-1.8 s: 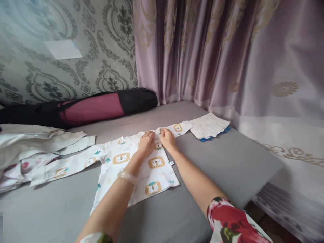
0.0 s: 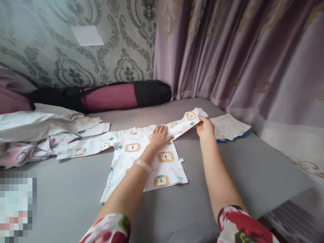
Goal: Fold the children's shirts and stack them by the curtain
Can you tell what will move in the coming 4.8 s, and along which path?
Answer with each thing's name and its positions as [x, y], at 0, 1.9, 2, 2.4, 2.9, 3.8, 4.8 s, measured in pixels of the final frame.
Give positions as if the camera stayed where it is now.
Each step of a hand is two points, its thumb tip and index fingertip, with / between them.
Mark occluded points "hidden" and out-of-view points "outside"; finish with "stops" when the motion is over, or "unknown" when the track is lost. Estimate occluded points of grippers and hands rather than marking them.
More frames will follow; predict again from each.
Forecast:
white lion-print children's shirt: [143, 160] [147, 158] [146, 157] [147, 159] [148, 158] stops
left hand: [172, 136]/[168, 128] [128, 133]/[132, 132] [128, 133]/[132, 131] [130, 133]/[132, 130] [131, 138]/[133, 131] [130, 138]/[132, 132] [139, 138]/[138, 131]
right hand: [199, 116]/[205, 113] [140, 133]/[141, 128] [138, 134]/[139, 128] [138, 141]/[134, 137] [150, 134]/[153, 128] [156, 132]/[162, 125] [142, 134]/[145, 127]

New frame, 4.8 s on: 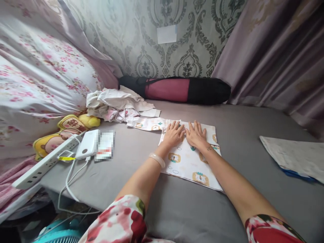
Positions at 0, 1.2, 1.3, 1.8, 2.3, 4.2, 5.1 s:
left hand: [184, 132]/[184, 125] [175, 129]/[178, 124] [175, 130]/[178, 125] [171, 134]/[175, 134] [157, 128]/[162, 125] [132, 109]/[129, 108] [160, 96]/[157, 99]
right hand: [187, 129]/[190, 123] [178, 129]/[177, 123] [178, 129]/[177, 123] [173, 129]/[175, 123] [167, 127]/[169, 122] [165, 126]/[167, 121] [176, 122]/[176, 118]

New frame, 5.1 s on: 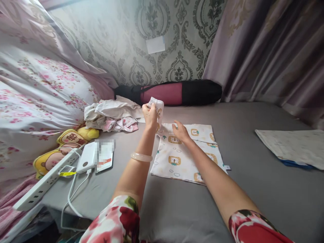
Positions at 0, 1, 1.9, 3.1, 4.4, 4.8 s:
left hand: [154, 102]/[151, 105] [163, 125]/[166, 121] [164, 127]/[162, 130] [183, 132]/[182, 126] [177, 127]/[172, 122] [178, 129]/[172, 125]
right hand: [173, 125]/[172, 122] [194, 128]/[191, 125] [200, 130]/[200, 124] [185, 133]/[184, 128] [198, 129]/[202, 125] [199, 130]/[204, 127]

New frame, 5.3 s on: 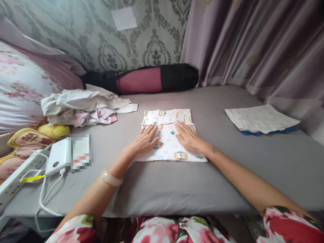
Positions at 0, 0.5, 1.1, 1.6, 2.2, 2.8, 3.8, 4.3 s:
white lion-print children's shirt: [169, 135] [169, 135] [169, 135] [169, 135] [169, 135] [168, 132] [168, 125] [169, 120]
left hand: [158, 137]/[158, 127] [158, 142]/[158, 131] [163, 156]/[167, 147] [164, 164]/[167, 152] [165, 159]/[167, 158] [158, 155]/[159, 153] [141, 123]/[141, 126] [144, 113]/[145, 115]
right hand: [177, 135]/[175, 126] [176, 141]/[174, 131] [172, 155]/[168, 143] [173, 157]/[168, 146] [173, 163]/[168, 156] [186, 153]/[180, 156] [193, 121]/[195, 126] [191, 111]/[190, 114]

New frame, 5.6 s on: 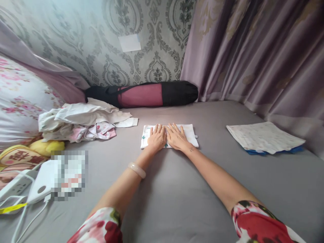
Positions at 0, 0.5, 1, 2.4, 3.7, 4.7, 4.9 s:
left hand: [166, 134]/[164, 127] [166, 135]/[164, 128] [164, 134]/[158, 127] [155, 131]/[150, 126] [154, 130]/[152, 126] [138, 128]/[140, 126] [136, 128]/[138, 126]
right hand: [168, 135]/[166, 127] [168, 136]/[166, 128] [173, 134]/[173, 127] [180, 131]/[185, 125] [175, 132]/[177, 126] [162, 134]/[164, 126] [161, 134]/[163, 126]

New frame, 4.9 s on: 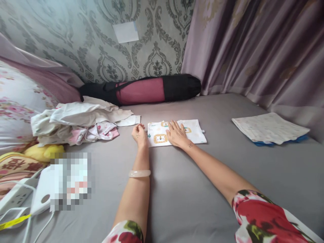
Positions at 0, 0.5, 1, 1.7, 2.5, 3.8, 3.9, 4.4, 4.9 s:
white lion-print children's shirt: [175, 133] [175, 133] [175, 133] [175, 133] [175, 133] [175, 133] [175, 134] [177, 134] [182, 131]
left hand: [140, 126]/[142, 124] [139, 127]/[142, 124] [137, 126]/[139, 123] [140, 124]/[142, 122] [168, 131]/[168, 126] [155, 125]/[158, 124] [155, 126]/[157, 125] [154, 125]/[155, 123] [154, 122]/[155, 121]
right hand: [167, 130]/[168, 123] [157, 130]/[160, 123] [151, 132]/[153, 123] [150, 130]/[151, 123] [170, 132]/[168, 124] [188, 122]/[184, 123] [188, 122]/[184, 122] [190, 122]/[187, 121] [199, 118]/[195, 118]

